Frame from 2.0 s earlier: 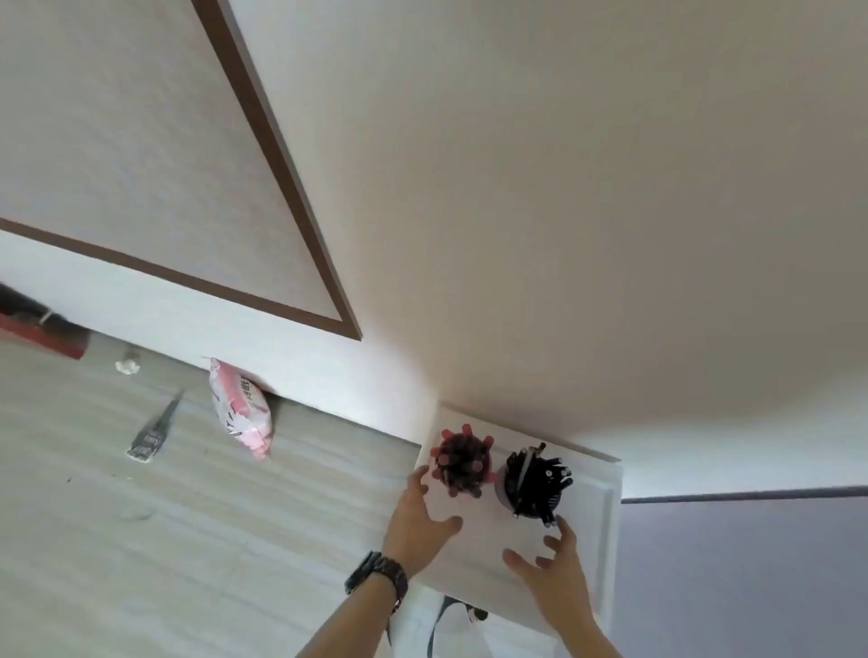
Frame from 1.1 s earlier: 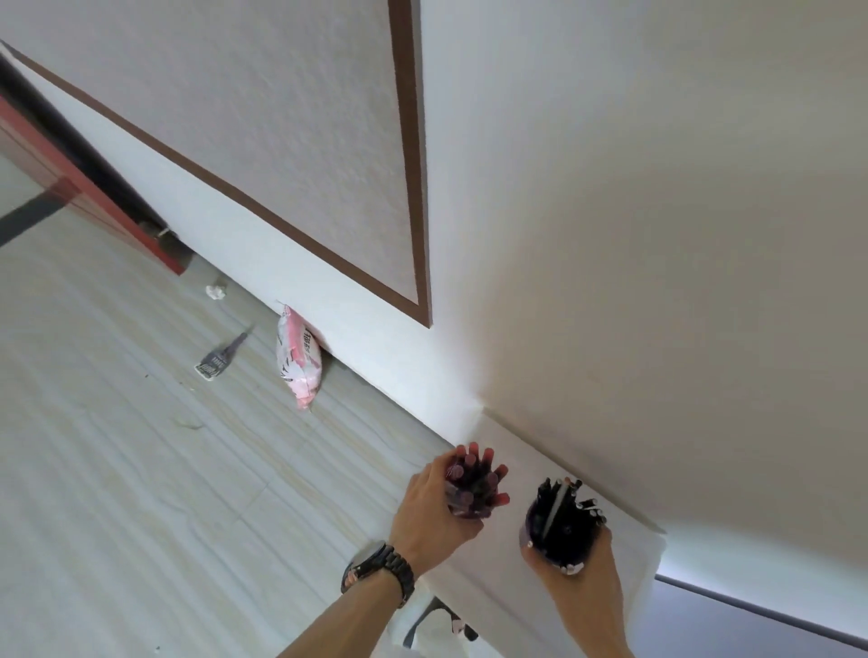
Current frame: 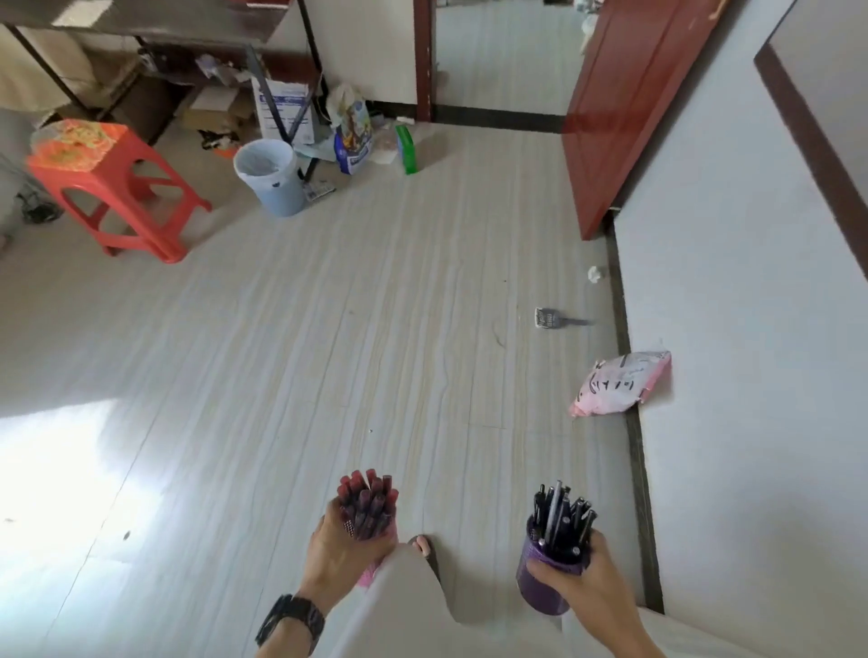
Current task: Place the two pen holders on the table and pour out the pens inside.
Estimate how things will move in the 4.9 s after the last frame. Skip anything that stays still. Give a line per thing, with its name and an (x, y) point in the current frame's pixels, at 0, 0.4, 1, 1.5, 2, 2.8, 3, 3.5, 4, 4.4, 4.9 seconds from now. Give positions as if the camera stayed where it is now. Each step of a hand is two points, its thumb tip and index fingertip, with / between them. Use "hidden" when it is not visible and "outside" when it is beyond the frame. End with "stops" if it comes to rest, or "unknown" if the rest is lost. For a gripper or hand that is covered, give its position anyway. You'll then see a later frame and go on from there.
pink mesh pen holder: (369, 540) (286, 526) (253, 393) (183, 332) (105, 246) (64, 156) (49, 139) (51, 103) (69, 57) (70, 37) (73, 7)
purple mesh pen holder: (549, 570) (469, 484) (384, 319) (311, 265) (245, 213) (156, 124) (152, 117) (155, 96) (150, 35) (147, 35) (140, 10)
bunch of red markers: (366, 502) (262, 494) (221, 369) (148, 308) (61, 213) (26, 123) (11, 105) (22, 63) (38, 18) outside outside
bunch of black pens: (562, 518) (476, 438) (376, 293) (308, 242) (249, 192) (159, 111) (158, 107) (167, 86) (157, 27) (159, 29) (155, 5)
left hand: (397, 532)/(365, 507) (305, 513)/(268, 500) (264, 376)/(237, 385) (192, 321)/(164, 327) (110, 228)/(86, 237) (68, 141)/(54, 153) (55, 131)/(37, 133) (55, 89)/(43, 95) (74, 45)/(64, 55) (74, 22)/(65, 38) outside/(67, 6)
right hand: (523, 570)/(558, 536) (452, 495)/(474, 456) (366, 322)/(383, 300) (290, 266)/(311, 250) (222, 210)/(249, 199) (137, 119)/(160, 113) (128, 111)/(156, 108) (133, 87)/(164, 87) (130, 25)/(156, 28) (128, 24)/(158, 29) outside/(153, 5)

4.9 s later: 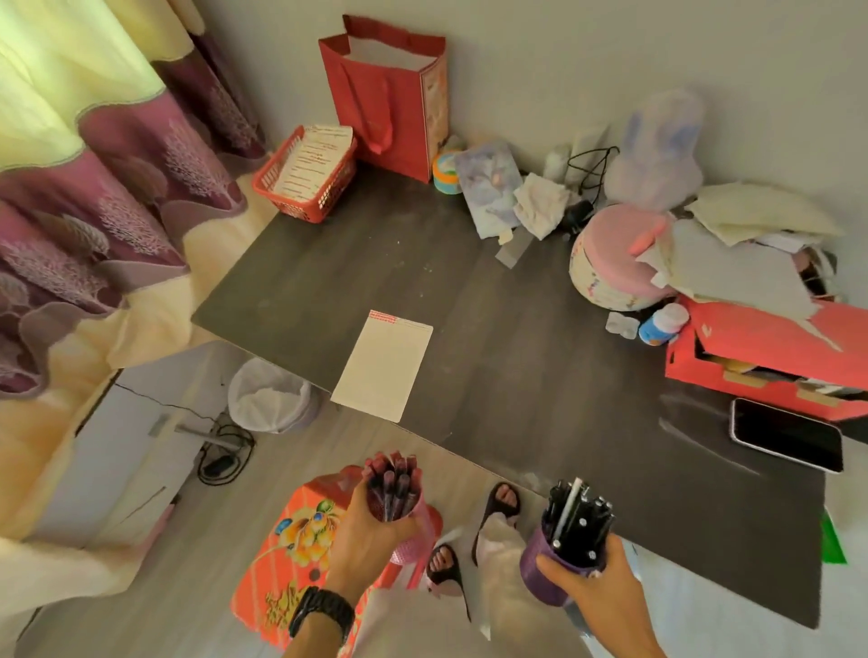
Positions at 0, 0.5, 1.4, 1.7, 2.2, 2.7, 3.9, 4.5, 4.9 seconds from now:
pink mesh pen holder: (408, 526) (452, 412) (472, 334) (482, 338) (453, 371) (527, 373) (372, 260) (329, 229) (330, 235)
purple mesh pen holder: (557, 566) (561, 421) (520, 348) (522, 342) (511, 387) (578, 422) (454, 279) (376, 245) (376, 248)
bunch of red markers: (392, 484) (428, 376) (490, 303) (495, 295) (491, 305) stops
bunch of black pens: (578, 520) (569, 393) (537, 326) (536, 310) (543, 326) stops
left hand: (422, 527)/(386, 481) (475, 403)/(428, 372) (502, 305)/(475, 302) (506, 292)/(474, 309) (492, 333)/(465, 354) (545, 384)/(537, 346) (388, 265)/(357, 215) (340, 231)/(317, 190) (331, 277)/(312, 239)
right hand: (534, 566)/(578, 529) (545, 420)/(580, 386) (508, 320)/(536, 331) (522, 306)/(534, 335) (513, 347)/(525, 381) (547, 422)/(603, 415) (423, 279)/(461, 255) (356, 255)/(389, 225) (383, 283)/(419, 262)

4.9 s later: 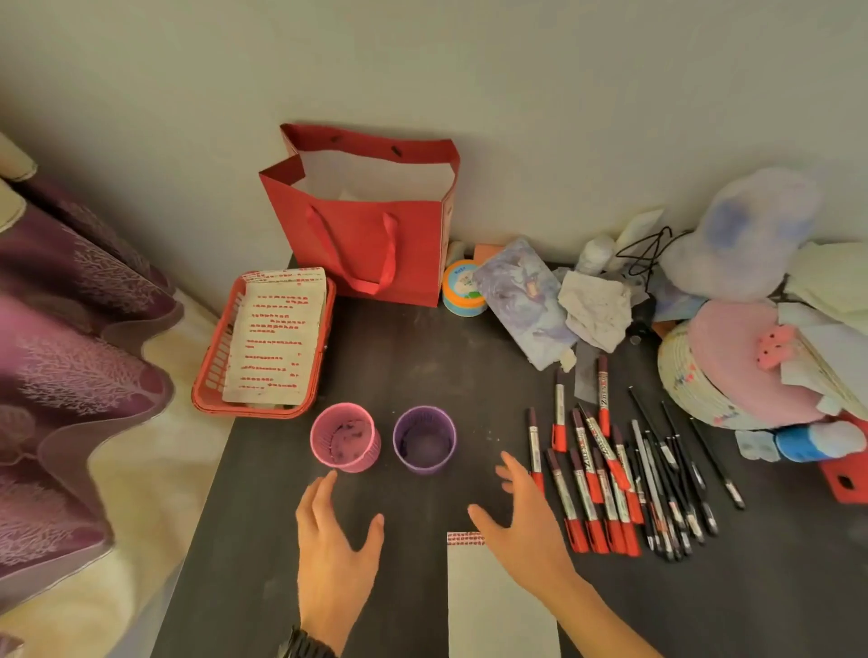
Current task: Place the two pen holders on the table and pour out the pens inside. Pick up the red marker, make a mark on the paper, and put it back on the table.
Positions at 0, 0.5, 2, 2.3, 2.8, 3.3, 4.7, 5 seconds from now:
red marker with white label: (534, 448) (534, 448) (495, 502) (551, 619) outside outside (638, 614) (586, 610)
red marker cap: (537, 482) (537, 482) (478, 540) (513, 643) hidden hidden (446, 582) (454, 594)
left hand: (382, 523)/(335, 475) (467, 564)/(459, 526) (480, 546)/(484, 542) (512, 651)/(527, 647) outside outside (473, 608)/(467, 565) (476, 627)/(473, 578)
right hand: (470, 510)/(502, 452) (531, 613)/(527, 574) (554, 639)/(546, 602) outside/(564, 637) outside outside (680, 616)/(623, 620) (561, 606)/(558, 625)

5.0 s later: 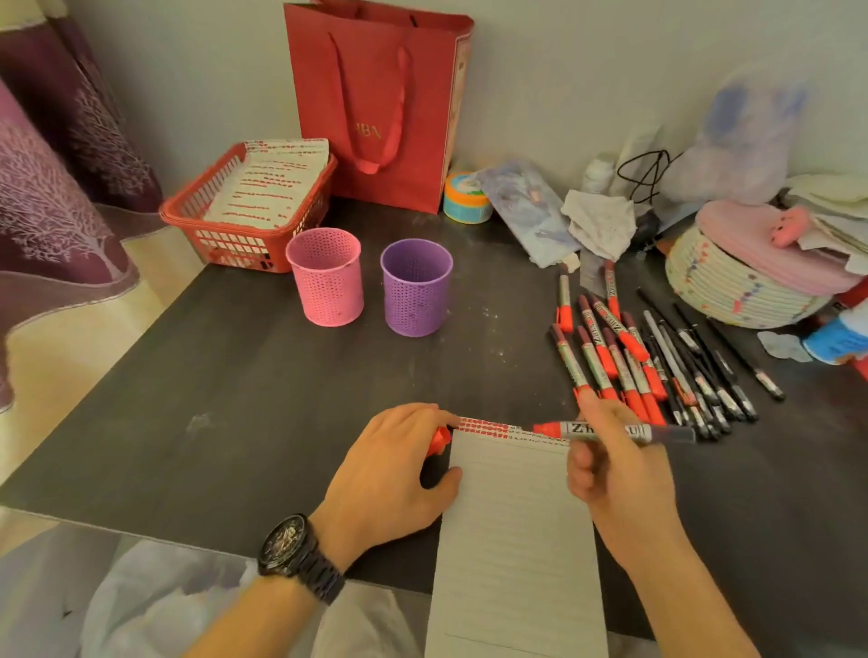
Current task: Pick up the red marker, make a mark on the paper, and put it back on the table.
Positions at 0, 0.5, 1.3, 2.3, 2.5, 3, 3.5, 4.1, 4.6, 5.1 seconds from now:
red marker with white label: (610, 433) (534, 409) (522, 420) (521, 421) (521, 420) (521, 419) (543, 416) (577, 445) (576, 443) (523, 443)
red marker cap: (438, 441) (439, 440) (429, 437) (430, 435) (430, 435) (430, 434) (429, 434) (431, 422) (448, 426) (470, 436)
left hand: (464, 469)/(463, 420) (462, 458)/(461, 419) (461, 454)/(456, 424) (462, 453)/(454, 427) (463, 453)/(456, 424) (461, 454)/(449, 432) (462, 454)/(456, 421) (434, 425)/(440, 447) (465, 437)/(462, 407) (475, 450)/(483, 421)
right hand: (580, 395)/(576, 430) (497, 379)/(510, 416) (486, 401)/(494, 428) (487, 401)/(492, 425) (487, 400)/(491, 424) (490, 401)/(494, 425) (511, 387)/(520, 420) (563, 432)/(562, 428) (583, 440)/(569, 431) (544, 440)/(541, 441)

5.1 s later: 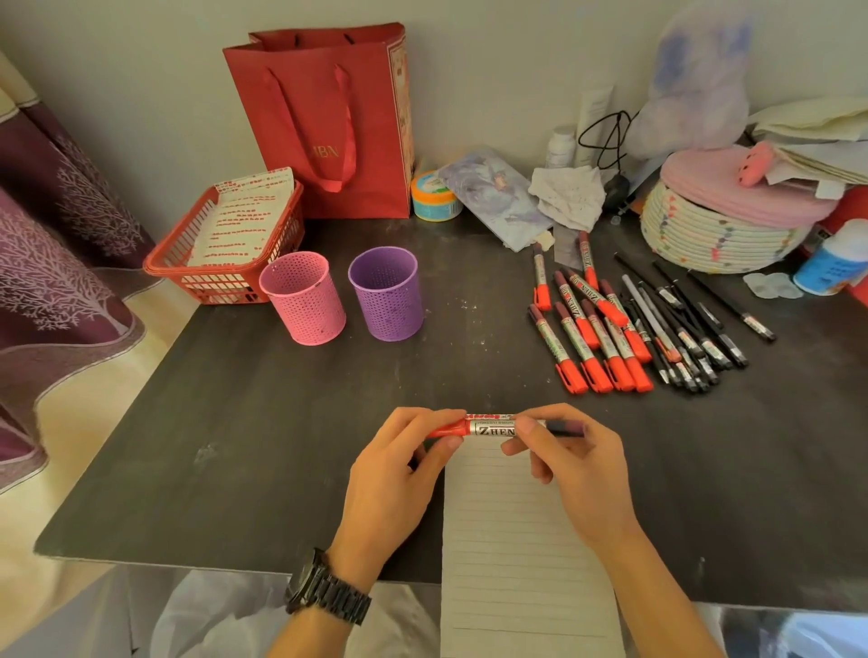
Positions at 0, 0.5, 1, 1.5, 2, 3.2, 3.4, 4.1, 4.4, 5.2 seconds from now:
red marker with white label: (499, 426) (505, 418) (543, 440) (595, 498) (582, 499) (517, 453) (406, 425) (247, 465) (254, 459) (242, 476)
red marker with white label: (556, 349) (556, 349) (556, 349) (556, 349) (556, 349) (556, 349) (556, 349) (556, 349) (556, 349) (538, 334)
red marker cap: (449, 427) (452, 394) (532, 412) (588, 470) (574, 474) (464, 475) (360, 465) (226, 514) hidden hidden
left hand: (454, 440)/(461, 410) (465, 411)/(463, 365) (495, 291)/(511, 323) (569, 351)/(568, 392) (557, 354)/(552, 399) (501, 466)/(515, 434) (391, 443)/(396, 428) (240, 491)/(226, 471) (281, 477)/(250, 443) (566, 352)/(548, 350)
right hand: (518, 420)/(513, 421) (535, 425)/(516, 430) (566, 470)/(534, 480) (623, 525)/(587, 544) (615, 526)/(576, 540) (534, 432)/(556, 376) (498, 472)/(507, 419) (477, 492)/(479, 463) (477, 489)/(479, 458) (557, 477)/(546, 441)

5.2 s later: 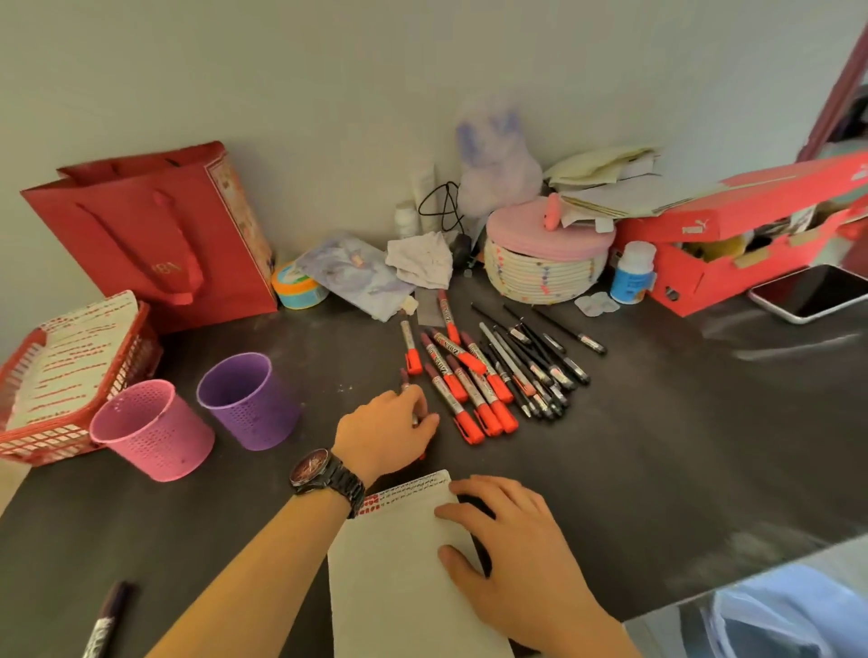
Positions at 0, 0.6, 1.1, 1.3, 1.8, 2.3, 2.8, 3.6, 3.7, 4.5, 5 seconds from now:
red marker with white label: (411, 400) (363, 457) (434, 548) (447, 572) (545, 494) (399, 478) (376, 475) stops
red marker cap: hidden hidden hidden hidden (298, 644) (294, 526) stops
left hand: (436, 413)/(422, 414) (334, 476)/(353, 462) (360, 540)/(374, 597) (382, 556)/(373, 636) (274, 593)/outside (338, 547)/(313, 532) (330, 547)/(313, 521) (341, 540)/(308, 529) (341, 542)/(310, 527) (342, 539)/(314, 512) (342, 541)/(315, 513)
right hand: (440, 550)/(430, 512) (427, 513)/(425, 487) (438, 501)/(422, 521) (465, 492)/(472, 550) (550, 416)/(583, 483) (401, 437)/(370, 472) (347, 475)/(351, 500) stops

